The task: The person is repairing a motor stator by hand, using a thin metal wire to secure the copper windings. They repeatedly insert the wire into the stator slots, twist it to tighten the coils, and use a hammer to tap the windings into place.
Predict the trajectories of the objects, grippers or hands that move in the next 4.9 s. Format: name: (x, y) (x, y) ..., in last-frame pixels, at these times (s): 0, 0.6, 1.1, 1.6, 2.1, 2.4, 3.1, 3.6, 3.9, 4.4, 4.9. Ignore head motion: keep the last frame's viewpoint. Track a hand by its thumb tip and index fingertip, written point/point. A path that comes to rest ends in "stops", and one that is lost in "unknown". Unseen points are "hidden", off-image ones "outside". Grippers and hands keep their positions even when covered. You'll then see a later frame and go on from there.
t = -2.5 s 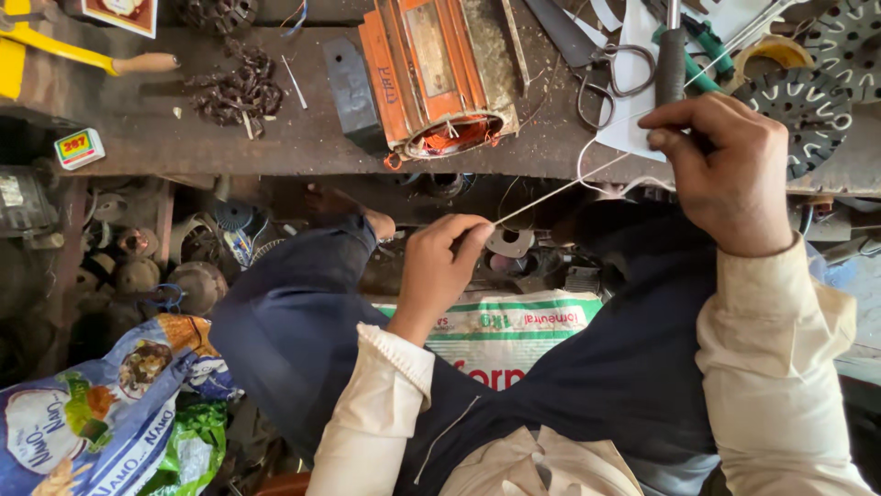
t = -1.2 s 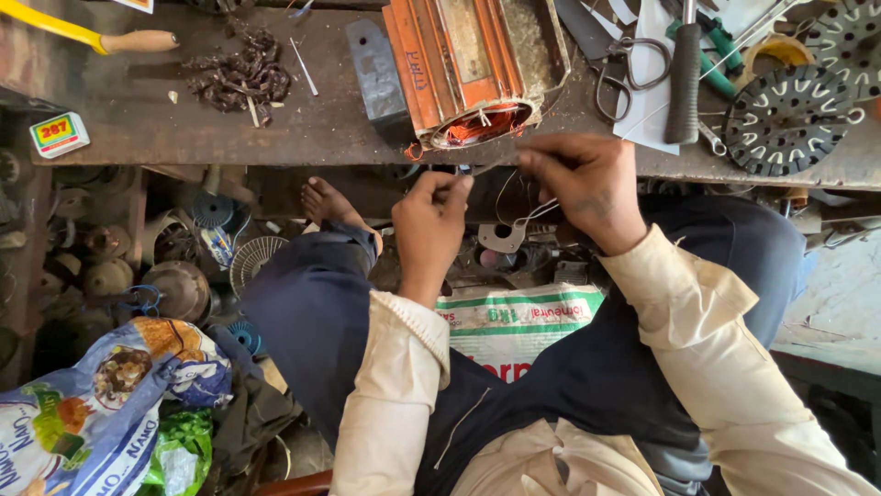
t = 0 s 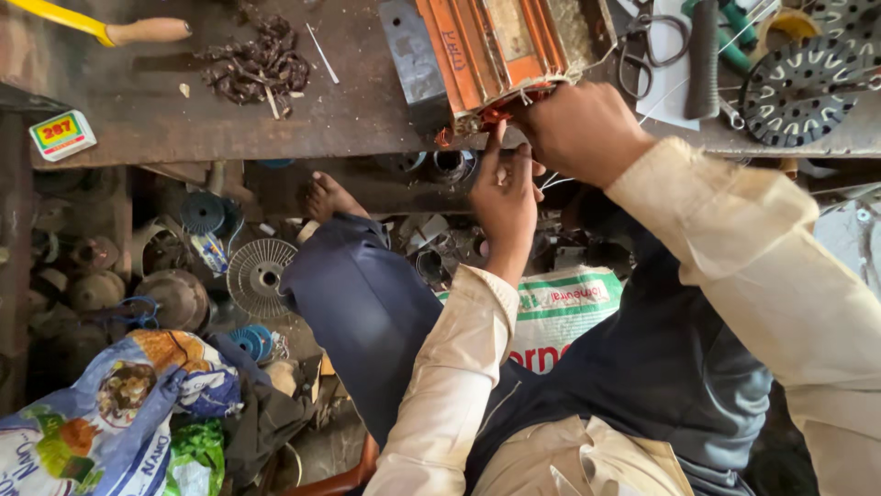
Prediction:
orange motor stator: (496, 52) (504, 33) (511, 32) (511, 32) (511, 32) (502, 20) (498, 34) stops
white binding string: (553, 180) (600, 202) (604, 147) (562, 193) (553, 170) (518, 170) (533, 176) (531, 157) (528, 129) (529, 135) (533, 182)
left hand: (529, 149)/(503, 118) (496, 130)/(520, 107) (590, 162)/(596, 151) (562, 205)/(560, 194) (516, 166)/(515, 161) (505, 152)/(501, 140) (516, 138)/(493, 120) (519, 133)/(504, 120) (513, 130)/(501, 125) (517, 149)/(509, 140) (512, 178)/(516, 176)
right hand: (526, 128)/(532, 123) (612, 147)/(607, 132) (618, 137)/(619, 128) (584, 194)/(573, 166) (577, 167)/(577, 157) (514, 124)/(527, 120) (530, 146)/(555, 149) (527, 144)/(553, 161) (525, 142)/(559, 174) (554, 167)/(552, 135) (562, 164)/(546, 143)

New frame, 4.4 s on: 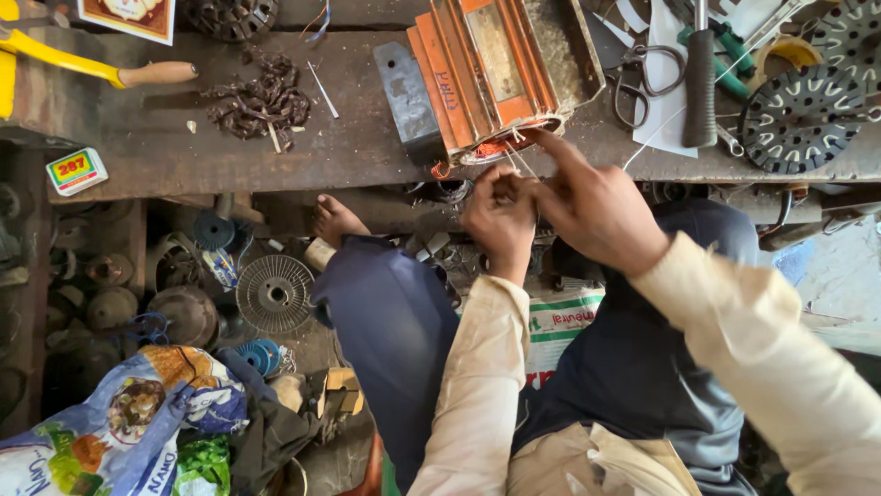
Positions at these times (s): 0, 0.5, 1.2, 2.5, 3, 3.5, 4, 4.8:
orange motor stator: (490, 76) (490, 76) (490, 76) (496, 96) (492, 98) (503, 99) (491, 86) (500, 80)
white binding string: (520, 165) (523, 212) (525, 216) (514, 201) (511, 197) (518, 166) (509, 185) (497, 186)
left hand: (510, 177)/(502, 169) (504, 206)/(507, 205) (508, 192)/(515, 173) (503, 179)/(505, 172) (498, 194)/(497, 176) (507, 159)/(494, 158) (526, 186)/(518, 182) (494, 183)/(494, 177)
right hand: (543, 197)/(541, 167) (550, 195)/(533, 177) (545, 180)/(540, 169) (516, 166)/(519, 153) (512, 169)/(532, 164) (525, 174)/(554, 180) (529, 175)/(534, 167) (508, 163)/(513, 149)

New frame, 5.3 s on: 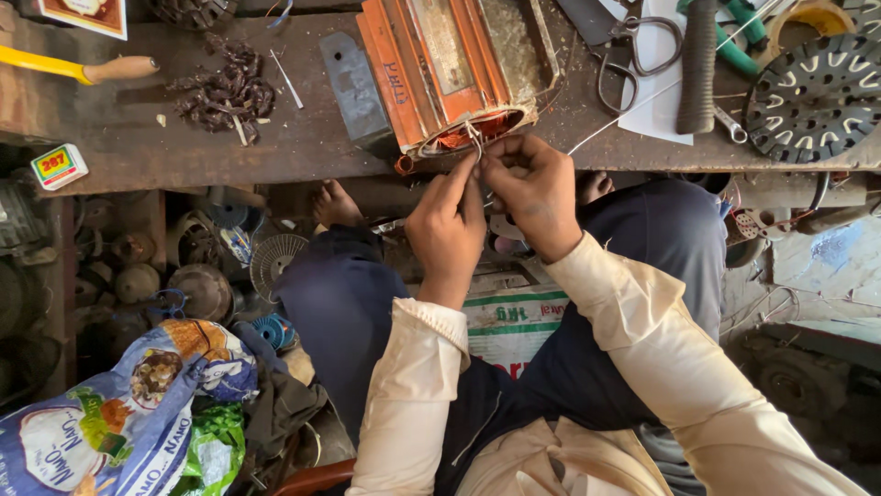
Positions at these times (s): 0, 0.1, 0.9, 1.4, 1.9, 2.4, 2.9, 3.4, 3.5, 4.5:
white binding string: (479, 154) (481, 155) (480, 154) (480, 154) (475, 157) (476, 145) (483, 149) (481, 161) (482, 169) (452, 185)
left hand: (472, 174)/(473, 153) (470, 178)/(474, 151) (473, 172)/(469, 156) (468, 159)/(474, 164) (474, 170)/(469, 162) (460, 165)/(455, 157) (474, 166)/(476, 150) (481, 171)/(477, 170) (490, 188)/(480, 186) (449, 219)/(462, 217)
right hand: (488, 161)/(490, 156) (486, 164)/(486, 159) (491, 162)/(492, 155) (486, 170)/(497, 149) (494, 156)/(492, 139) (496, 150)/(493, 151) (495, 161)/(494, 153) (506, 164)/(508, 149) (499, 177)/(492, 152) (492, 159)/(484, 143)

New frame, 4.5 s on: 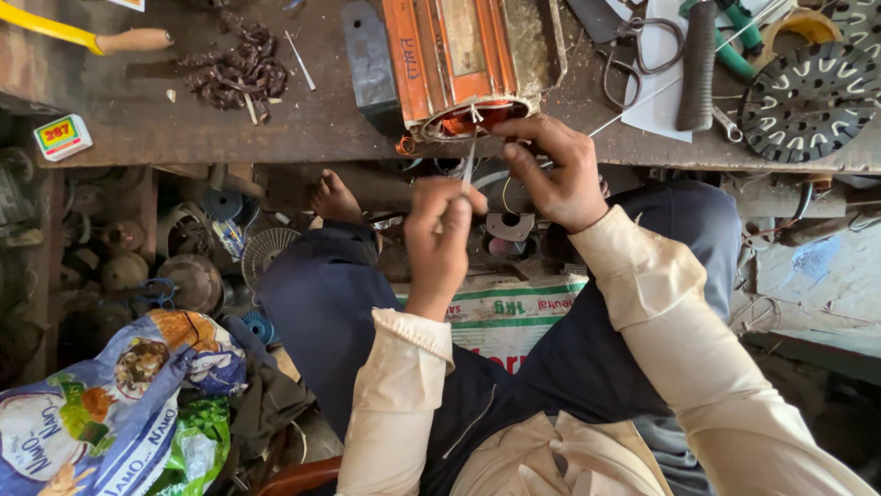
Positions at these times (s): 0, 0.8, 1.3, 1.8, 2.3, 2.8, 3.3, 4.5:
orange motor stator: (460, 61) (467, 43) (447, 30) (457, 30) (455, 35) (463, 38) (448, 44) (448, 43)
white binding string: (471, 168) (463, 197) (481, 141) (494, 131) (486, 137) (482, 145) (475, 136) (459, 168)
left hand: (469, 198)/(479, 199) (399, 188)/(421, 198) (452, 133)/(460, 107) (449, 140)/(468, 99) (466, 126)/(469, 109) (459, 139)/(473, 108) (451, 142)/(469, 111) (435, 204)/(444, 197)
right hand: (510, 146)/(504, 130) (500, 115)/(502, 105) (491, 169)/(504, 166) (540, 125)/(519, 142) (481, 156)/(501, 147) (510, 151)/(500, 155) (509, 135)/(508, 158) (489, 176)/(490, 165)

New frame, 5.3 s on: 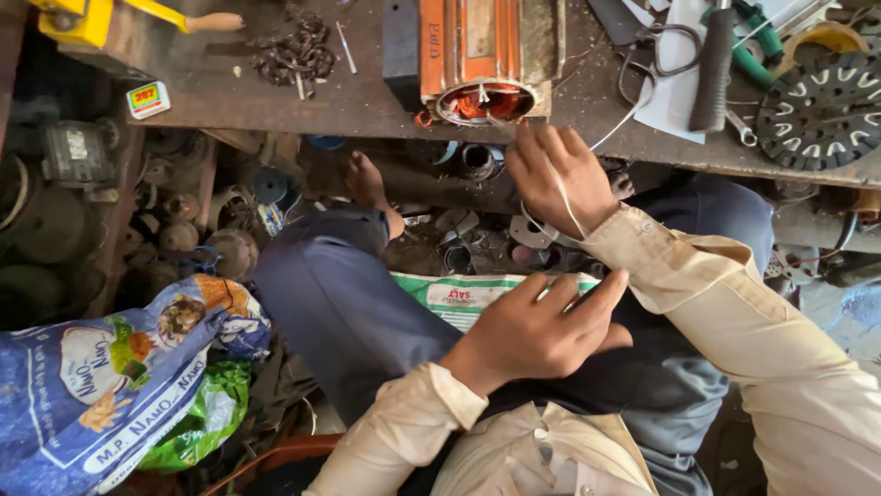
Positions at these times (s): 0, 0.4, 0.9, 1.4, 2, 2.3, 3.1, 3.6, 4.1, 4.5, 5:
white binding string: (564, 200) (585, 186) (586, 174) (654, 163) (587, 190) (597, 194) (492, 179) (504, 160) (520, 162) (521, 171) (526, 186)
large metal scissors: (639, 39) (639, 39) (639, 39) (639, 39) (639, 39) (639, 39) (639, 39) (731, 106) (644, 140) (629, 131) (622, 113)
left hand: (616, 327)/(601, 281) (505, 150)/(525, 121) (508, 139)/(523, 153) (473, 151)/(467, 159) (474, 168)/(484, 159) (473, 158)/(484, 152) (482, 161)/(469, 146) (490, 162)/(480, 164) (490, 159)/(487, 160) (493, 163)/(492, 164) (497, 165)/(496, 167)
right hand: (529, 176)/(520, 156) (555, 197)/(534, 158) (525, 120)/(510, 117) (574, 155)/(584, 139) (550, 196)/(559, 183) (553, 193)/(557, 176) (685, 129)/(692, 99) (706, 156)/(760, 97) (699, 148)/(659, 115) (683, 124)/(641, 100) (673, 100)/(630, 86)

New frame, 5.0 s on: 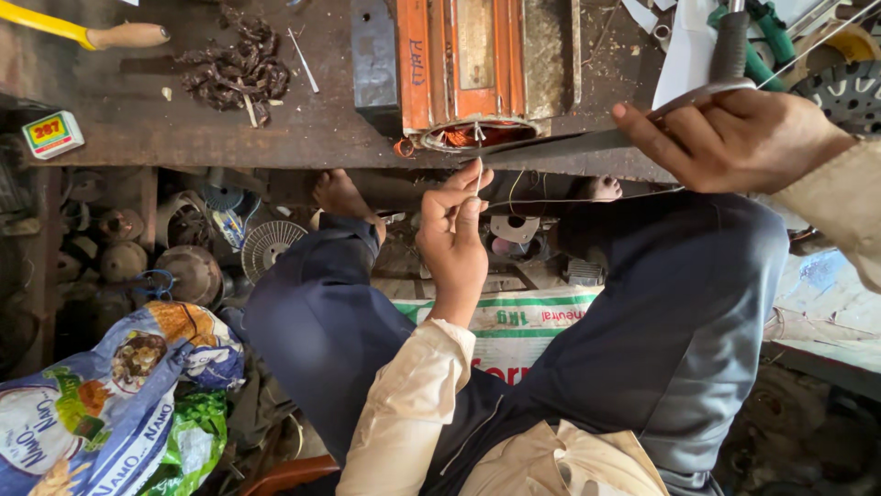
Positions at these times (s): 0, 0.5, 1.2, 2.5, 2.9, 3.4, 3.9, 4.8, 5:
orange motor stator: (474, 66) (474, 66) (474, 66) (456, 46) (457, 39) (459, 48) (454, 49) (482, 3) (486, 12)
white binding string: (502, 203) (543, 207) (744, 121) stops
large metal scissors: (613, 138) (570, 179) (683, 46) (639, 44) stops
hammer with black grip: (732, 30) (732, 30) (732, 30) (732, 30) (732, 30) (732, 30) (732, 30) outside outside
left hand: (471, 195)/(470, 197) (493, 209)/(488, 215) (422, 157)/(407, 145) (436, 136)/(390, 61) (465, 112)/(389, 69) (449, 125)/(398, 56) (374, 103)/(360, 88) outside/(384, 26) outside/(390, 24)
right hand: (669, 120)/(620, 106) (619, 146)/(564, 146) (658, 91)/(731, 44) (479, 144)/(577, 67) (490, 116)/(515, 83) (503, 120)/(526, 80) (515, 119)/(579, 32) outside outside

